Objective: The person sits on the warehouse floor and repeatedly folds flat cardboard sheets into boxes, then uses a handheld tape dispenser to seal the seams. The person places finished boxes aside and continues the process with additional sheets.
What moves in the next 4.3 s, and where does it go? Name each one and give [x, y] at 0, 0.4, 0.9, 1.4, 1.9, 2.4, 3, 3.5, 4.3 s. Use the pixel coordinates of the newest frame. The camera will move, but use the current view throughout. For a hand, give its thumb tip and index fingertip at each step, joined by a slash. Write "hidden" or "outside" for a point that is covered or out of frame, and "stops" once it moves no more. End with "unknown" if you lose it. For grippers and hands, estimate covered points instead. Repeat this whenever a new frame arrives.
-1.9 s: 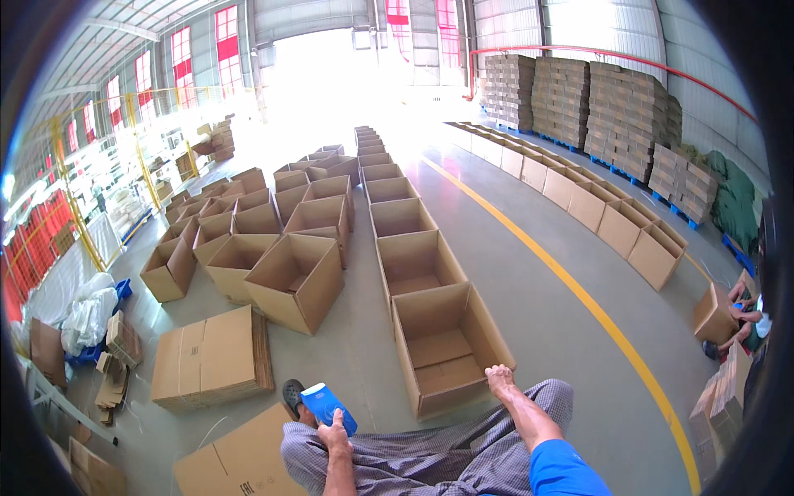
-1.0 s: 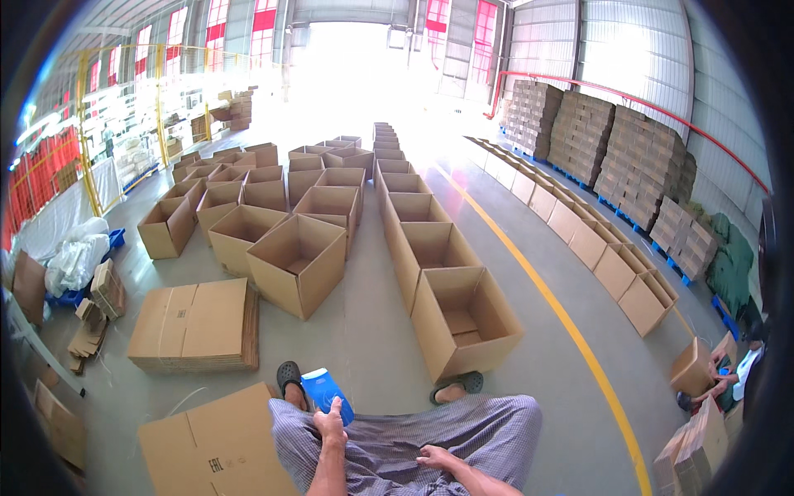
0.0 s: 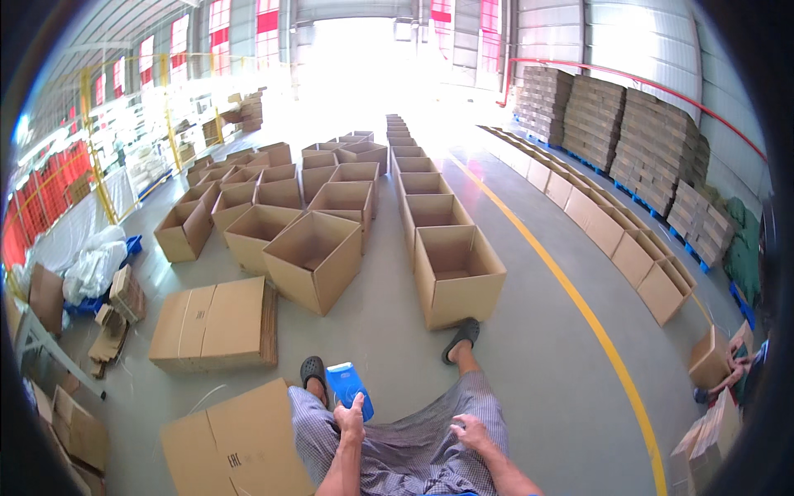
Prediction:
blue tape dispenser: [349, 388] [338, 381] [254, 493] outside outside outside outside hidden hidden
cardboard box with EAC mark: [233, 446] [233, 446] [233, 446] [233, 446] [233, 446] [237, 446] [230, 426] [236, 428] [234, 373]
left hand: [361, 394]/[355, 391] [354, 396]/[350, 391] [274, 490]/[273, 495] outside outside [322, 475]/[332, 484] [346, 453]/[309, 446] [331, 479]/[299, 463] [208, 381]/[217, 372]
right hand: [451, 427]/[456, 417] [488, 403]/[495, 401] [439, 430]/[443, 430] [436, 454]/[438, 450] [441, 460]/[443, 456] [438, 461]/[440, 458] [438, 464]/[441, 461] [426, 465]/[429, 461] [399, 445]/[398, 438]

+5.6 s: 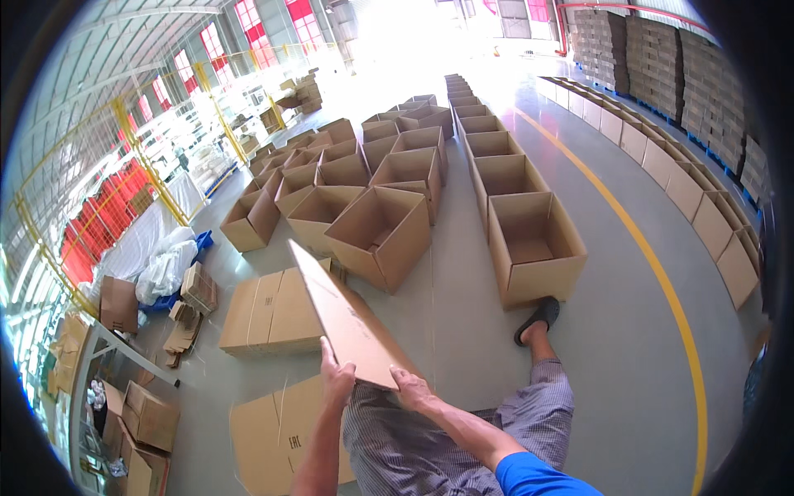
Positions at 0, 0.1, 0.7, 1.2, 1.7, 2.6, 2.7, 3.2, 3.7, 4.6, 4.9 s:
cardboard box with EAC mark: [354, 325] [377, 308] [407, 305] [399, 301] [399, 289] [483, 350] [476, 346] [438, 347] [456, 349] [457, 387] [460, 392]
left hand: [348, 367]/[322, 340] [366, 345]/[349, 315] [399, 352]/[389, 318] [388, 339]/[375, 309] [394, 327]/[384, 296] [470, 468]/[486, 432] [448, 458]/[465, 430] [381, 439]/[382, 408] [387, 403]/[395, 379] [368, 401]/[355, 360] [409, 412]/[393, 367]
right hand: [398, 390]/[394, 369] [412, 372]/[409, 351] [425, 383]/[429, 356] [404, 370]/[412, 344] [410, 366]/[416, 342] [505, 346]/[508, 332] [493, 348]/[505, 328] [461, 322]/[472, 306] [502, 338]/[508, 318] [554, 429]/[560, 396] [524, 458]/[542, 410]

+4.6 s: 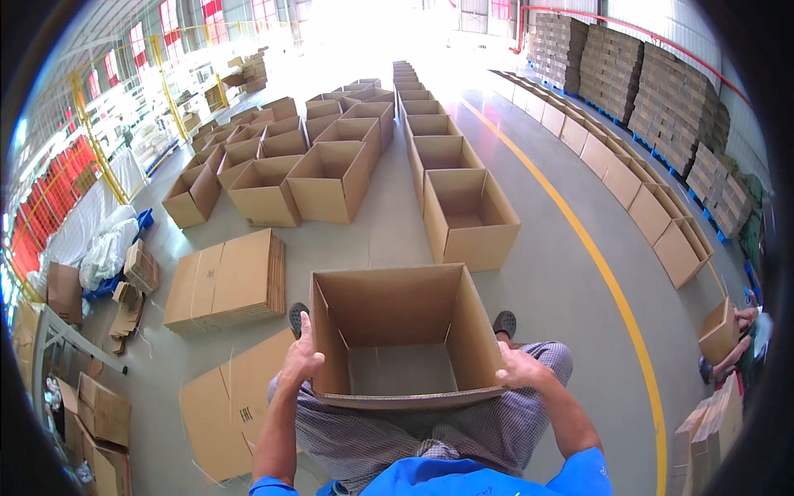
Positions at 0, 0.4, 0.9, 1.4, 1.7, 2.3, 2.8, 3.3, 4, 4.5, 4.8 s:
cardboard box with EAC mark: [399, 337] [401, 338] [403, 348] [400, 337] [402, 336] [403, 353] [412, 365] [410, 365] [406, 359] stops
left hand: [315, 355]/[299, 315] [355, 365]/[336, 321] [393, 407]/[388, 372] [400, 396]/[394, 384] [399, 347]/[392, 336] [321, 326]/[320, 326] [354, 352]/[341, 348] [340, 350]/[340, 355] [360, 354]/[345, 335] [375, 376]/[372, 361] [259, 450]/[259, 447]
right hand: [499, 373]/[501, 343] [475, 402]/[485, 357] [399, 384]/[401, 351] [393, 378]/[384, 358] [407, 304]/[402, 286] [416, 360]/[420, 351] [460, 337]/[479, 328] [469, 339]/[484, 342] [466, 333]/[475, 320] [417, 350]/[419, 331] [423, 343]/[425, 326]

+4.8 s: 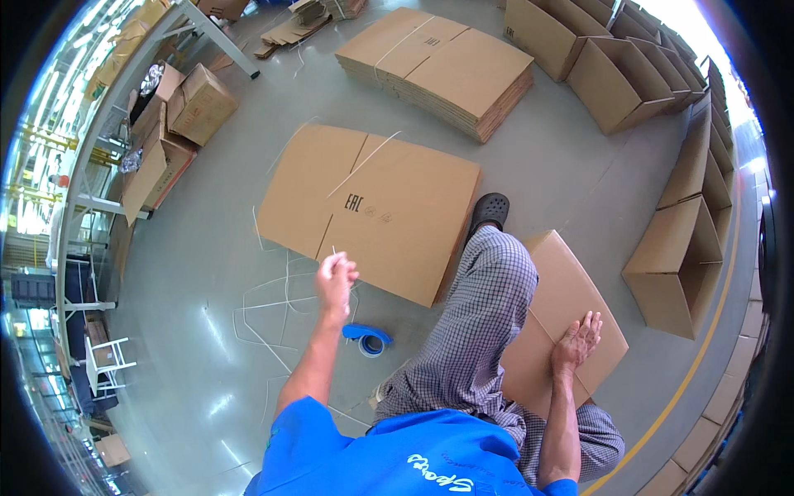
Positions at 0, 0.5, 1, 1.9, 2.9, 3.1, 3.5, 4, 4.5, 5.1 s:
blue tape dispenser: [367, 339] [364, 334] [350, 312] [591, 352] [585, 363] [582, 361] [581, 362] [578, 360] [578, 360] [569, 346]
cardboard box with EAC mark: [558, 325] [565, 328] [558, 333] [600, 365] [600, 365] [600, 365] [600, 365] [573, 340] [574, 337] [563, 328]
left hand: [345, 263]/[347, 258] [390, 323]/[386, 323] [342, 302]/[339, 296] [570, 327]/[563, 318] [570, 344]/[559, 325] [565, 342]/[551, 321] [570, 347]/[555, 320] [571, 350]/[558, 322] [573, 352]/[559, 326] [562, 347]/[546, 317]
right hand: [575, 324]/[591, 312] [580, 328]/[593, 317] [581, 334]/[588, 325] [566, 351]/[578, 335] [581, 346]/[570, 345] [586, 350]/[577, 351] [605, 383]/[595, 383] [582, 368]/[572, 369] [596, 373]/[587, 375] [594, 344]/[614, 352]

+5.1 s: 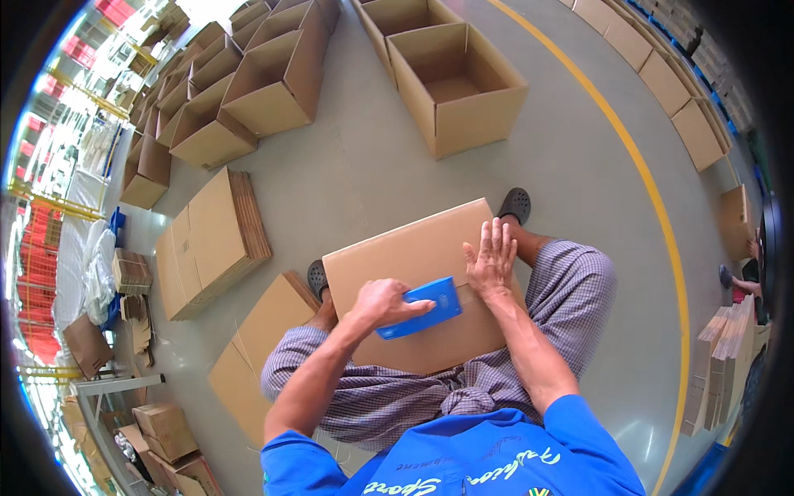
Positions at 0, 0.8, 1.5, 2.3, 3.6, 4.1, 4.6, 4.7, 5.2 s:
blue tape dispenser: [419, 308] [313, 335] [317, 335] [313, 339] [328, 332] [310, 325] [344, 304] stops
cardboard box with EAC mark: [422, 288] [418, 300] [393, 297] [391, 294] [393, 294] [383, 301] [379, 299] [382, 297] [392, 294]
left hand: [427, 307]/[398, 306] [314, 338]/[306, 333] [314, 336]/[307, 333] [310, 341]/[301, 342] [330, 331]/[320, 331] [314, 321]/[303, 324] [345, 306]/[345, 309] [347, 304]/[345, 310] [361, 298]/[352, 306]
right hand: [466, 246]/[489, 222] [474, 247]/[486, 223] [348, 304]/[341, 278] [343, 326]/[338, 279] [345, 330]/[337, 277] [339, 312]/[322, 273] [336, 282]/[333, 256] [337, 283]/[332, 258] [354, 287]/[346, 265]

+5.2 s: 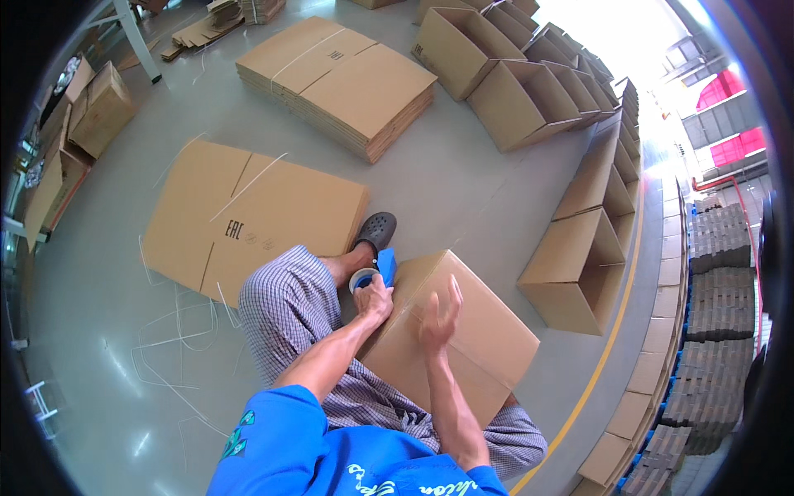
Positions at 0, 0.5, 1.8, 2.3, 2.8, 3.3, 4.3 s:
blue tape dispenser: [376, 273] [388, 244] [403, 300] [394, 300] [396, 311] [457, 276] [437, 406]
cardboard box with EAC mark: [452, 337] [446, 340] [484, 330] [480, 331] [484, 335] [478, 338] [513, 351]
left hand: [392, 289]/[378, 282] [403, 262]/[385, 259] [412, 321]/[396, 314] [407, 309]/[393, 305] [410, 321]/[394, 317] [440, 317]/[437, 294] [414, 417]/[418, 387]
right hand: [434, 297]/[452, 281] [469, 410]/[482, 418] [437, 329]/[468, 308] [417, 355]/[451, 325] [426, 367]/[453, 332] [423, 407]/[416, 382] [471, 410]/[467, 408]

